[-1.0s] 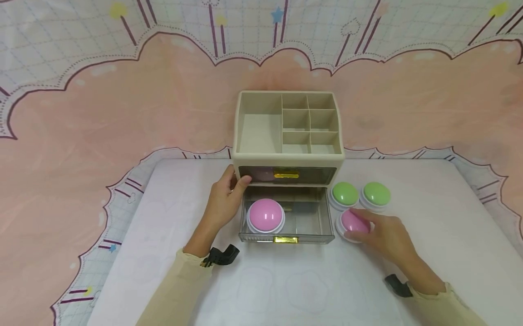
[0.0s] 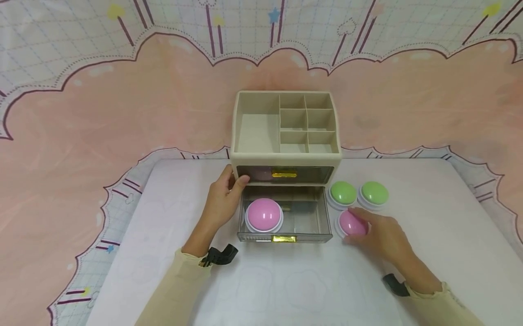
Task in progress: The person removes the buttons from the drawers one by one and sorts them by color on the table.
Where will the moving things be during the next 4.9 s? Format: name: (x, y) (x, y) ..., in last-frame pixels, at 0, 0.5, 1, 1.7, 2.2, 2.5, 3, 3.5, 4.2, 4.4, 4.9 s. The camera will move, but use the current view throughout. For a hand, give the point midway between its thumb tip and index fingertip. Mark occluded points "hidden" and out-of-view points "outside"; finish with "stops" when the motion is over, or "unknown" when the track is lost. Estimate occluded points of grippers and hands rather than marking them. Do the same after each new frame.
pink button with white base: (264, 216) (264, 216) (264, 216) (263, 215) (265, 211) (266, 209) (267, 211) (277, 208) (328, 206) (353, 199) (390, 201)
right hand: (342, 224) (337, 212) (290, 206) (253, 210) (252, 210) (254, 209) (254, 210) (266, 206) (321, 205) (346, 200) (384, 198)

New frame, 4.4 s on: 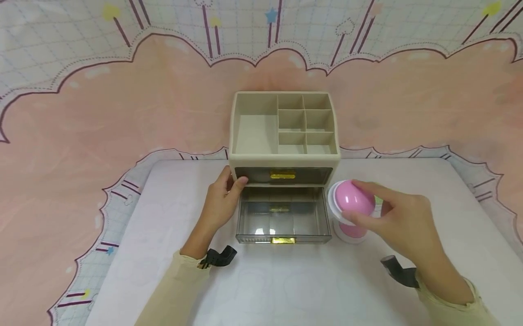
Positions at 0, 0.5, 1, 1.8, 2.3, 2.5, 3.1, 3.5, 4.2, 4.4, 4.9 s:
pink button with white base: (351, 201) (389, 202) (395, 215) (388, 225) stops
right hand: (344, 201) (383, 198) (388, 211) (381, 221) (379, 222) (380, 224) (376, 214) (350, 220) (300, 237) (296, 241) (296, 233)

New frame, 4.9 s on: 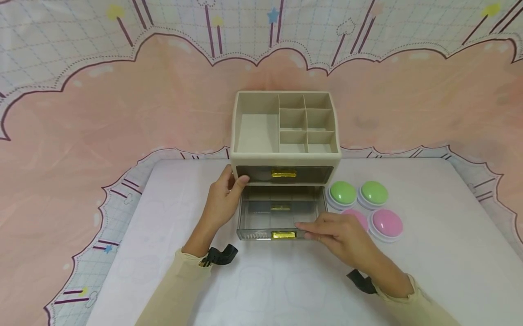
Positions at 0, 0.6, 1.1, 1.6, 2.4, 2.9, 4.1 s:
clear drawer with gold handle: (284, 217) (282, 204) (283, 200) (283, 201) (283, 199) (282, 193) (281, 192)
right hand: (297, 232) (293, 209) (296, 202) (280, 215) (279, 205) (277, 197) (284, 182)

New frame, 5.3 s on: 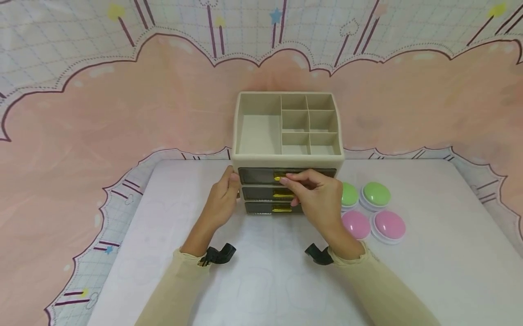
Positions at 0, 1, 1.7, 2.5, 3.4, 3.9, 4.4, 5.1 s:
clear drawer with gold handle: (287, 177) (289, 189) (290, 205) stops
right hand: (278, 180) (280, 207) (282, 236) (307, 234) (296, 192) (294, 194) (295, 192) (302, 192)

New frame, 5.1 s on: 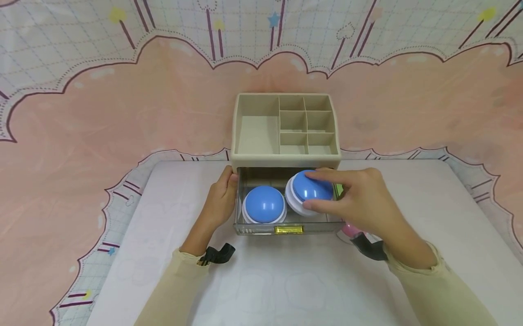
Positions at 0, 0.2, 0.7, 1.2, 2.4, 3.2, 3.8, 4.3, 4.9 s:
blue button with white base: (310, 191) (312, 193) (335, 185) (388, 194) (369, 261) (369, 261) (377, 269) stops
right hand: (300, 192) (305, 192) (332, 185) (385, 192) (359, 263) (358, 263) (369, 216) (319, 197) (263, 202)

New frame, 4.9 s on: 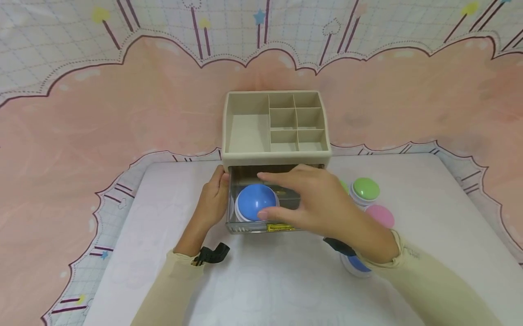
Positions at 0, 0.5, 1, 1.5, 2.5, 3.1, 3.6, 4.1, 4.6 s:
blue button with white base: (257, 204) (256, 204) (259, 200) (266, 189) (389, 186) (403, 217) (403, 248) (398, 253) (398, 253)
right hand: (254, 200) (242, 204) (246, 200) (255, 189) (385, 182) (396, 214) (396, 245) (390, 253) (389, 254)

